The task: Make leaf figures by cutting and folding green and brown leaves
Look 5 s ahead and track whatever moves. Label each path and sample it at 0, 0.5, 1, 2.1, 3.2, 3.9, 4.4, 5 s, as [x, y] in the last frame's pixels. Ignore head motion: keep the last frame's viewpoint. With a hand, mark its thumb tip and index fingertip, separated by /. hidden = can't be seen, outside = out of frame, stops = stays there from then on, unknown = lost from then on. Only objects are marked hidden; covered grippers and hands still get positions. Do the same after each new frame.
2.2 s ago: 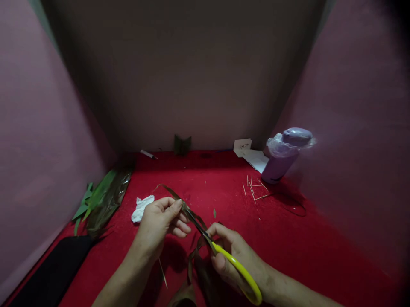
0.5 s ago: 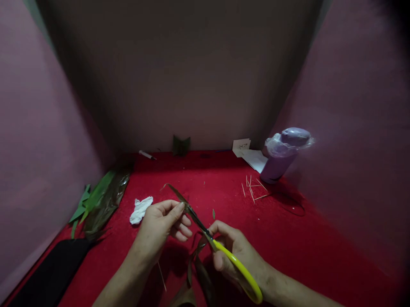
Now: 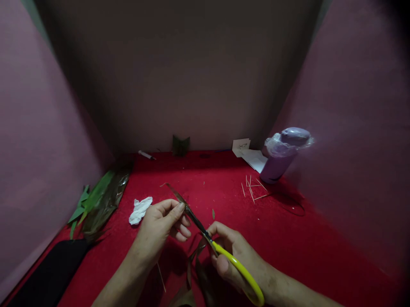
left hand: [187, 204]/[185, 217] [190, 206]/[187, 218] [193, 207]/[189, 220] [194, 209]/[191, 222] [191, 204]/[188, 212] [195, 209]/[191, 219] stops
right hand: [217, 268]/[209, 247] [217, 265]/[209, 246] [211, 260]/[212, 245] [215, 263]/[208, 246] [204, 263]/[210, 246] [213, 262]/[205, 245] stops

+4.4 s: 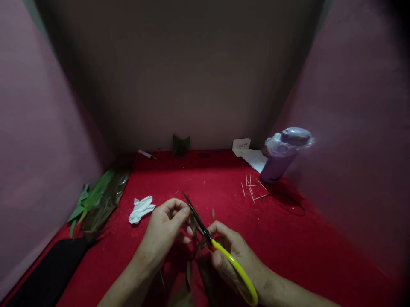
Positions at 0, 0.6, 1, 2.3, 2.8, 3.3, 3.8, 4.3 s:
right hand: [214, 258]/[205, 245] [214, 260]/[206, 247] [214, 258]/[205, 247] [210, 266]/[205, 248] [216, 265]/[205, 246] [219, 272]/[204, 247] [213, 270]/[206, 246] [203, 268]/[206, 248]

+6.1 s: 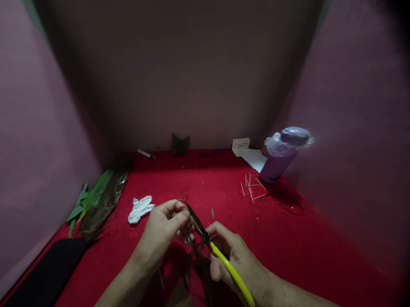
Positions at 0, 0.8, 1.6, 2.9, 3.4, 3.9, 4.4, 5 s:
yellow-handled scissors: [217, 252] [217, 252] [217, 252] [223, 238] [224, 235] [234, 220] [228, 226] [225, 231]
long brown leaf: [194, 253] [194, 253] [195, 253] [198, 249] [202, 253] [204, 263] [203, 265] [202, 258]
left hand: [192, 211]/[188, 217] [189, 205]/[187, 209] [190, 207]/[186, 213] [183, 200]/[179, 205] [174, 194]/[170, 195] [200, 208]/[200, 213] [207, 217]/[203, 221] [202, 213]/[199, 216]
right hand: [202, 266]/[205, 249] [200, 268]/[206, 250] [201, 266]/[208, 251] [215, 242]/[210, 232] [206, 247]/[211, 227] [214, 227]/[220, 208] [211, 232]/[216, 215] [207, 240]/[215, 217]

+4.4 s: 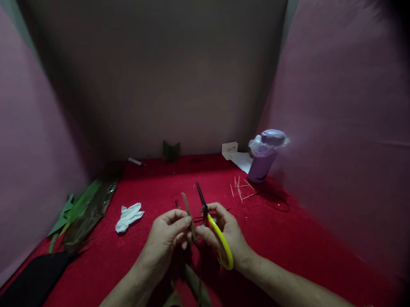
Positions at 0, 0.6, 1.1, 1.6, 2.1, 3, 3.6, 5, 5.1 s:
yellow-handled scissors: [213, 224] [211, 229] [203, 236] [202, 238] [206, 233] [207, 230] [208, 225] [213, 223] [213, 222]
long brown leaf: [189, 264] [188, 258] [185, 252] [181, 250] [185, 255] [192, 263] [191, 259] [195, 265] [196, 265]
left hand: [193, 217]/[190, 221] [188, 213]/[186, 216] [180, 207]/[178, 209] [164, 198]/[162, 200] [170, 202]/[168, 197] [175, 202]/[180, 213] [181, 204]/[188, 219] [193, 217]/[192, 229] [194, 219]/[192, 229]
right hand: [196, 230]/[203, 215] [193, 239]/[202, 216] [193, 243]/[195, 227] [195, 244]/[195, 226] [191, 244]/[198, 223] [195, 246]/[197, 226] [197, 244]/[197, 224] [197, 237]/[198, 217] [196, 236]/[199, 217]

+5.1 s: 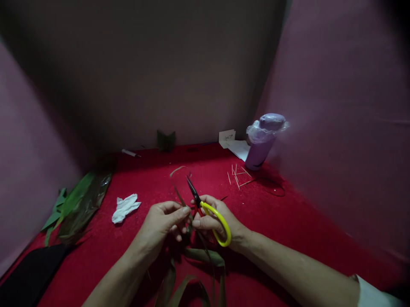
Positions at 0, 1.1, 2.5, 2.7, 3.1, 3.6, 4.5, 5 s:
yellow-handled scissors: [208, 210] [213, 184] [216, 191] stops
long brown leaf: [192, 252] [193, 248] [199, 241] [202, 236] [205, 224] [209, 217] [208, 215] [207, 209]
left hand: [190, 207]/[188, 217] [182, 199]/[186, 210] [182, 197]/[184, 197] [192, 205]/[185, 199] [180, 201]/[176, 191] [192, 223]/[198, 207] [202, 220]/[198, 240] [199, 221]/[196, 220]
right hand: [192, 224]/[195, 205] [217, 185]/[212, 180] [202, 206]/[201, 199] [204, 202]/[204, 194] [210, 193]/[211, 189] [215, 190]/[215, 179] [219, 185]/[222, 178] [223, 189]/[222, 175]

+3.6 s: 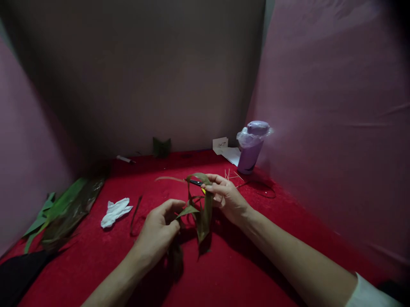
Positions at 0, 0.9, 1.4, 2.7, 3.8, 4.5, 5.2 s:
yellow-handled scissors: [203, 185] [203, 185] [203, 185] [203, 185] [203, 185] [196, 178] [195, 224]
long brown leaf: [200, 215] [198, 210] [198, 206] [194, 217] [172, 209] [166, 204] [164, 202]
left hand: [183, 221]/[189, 206] [191, 215]/[188, 235] [190, 219]/[188, 219] [190, 217]/[189, 218] [173, 212]/[171, 215] [172, 209]/[169, 210] [171, 205]/[170, 204]
right hand: [206, 187]/[206, 178] [209, 183]/[212, 177] [212, 185]/[212, 173] [202, 198]/[201, 183] [186, 138]/[185, 141] [205, 186]/[205, 181] [197, 255]/[207, 244]

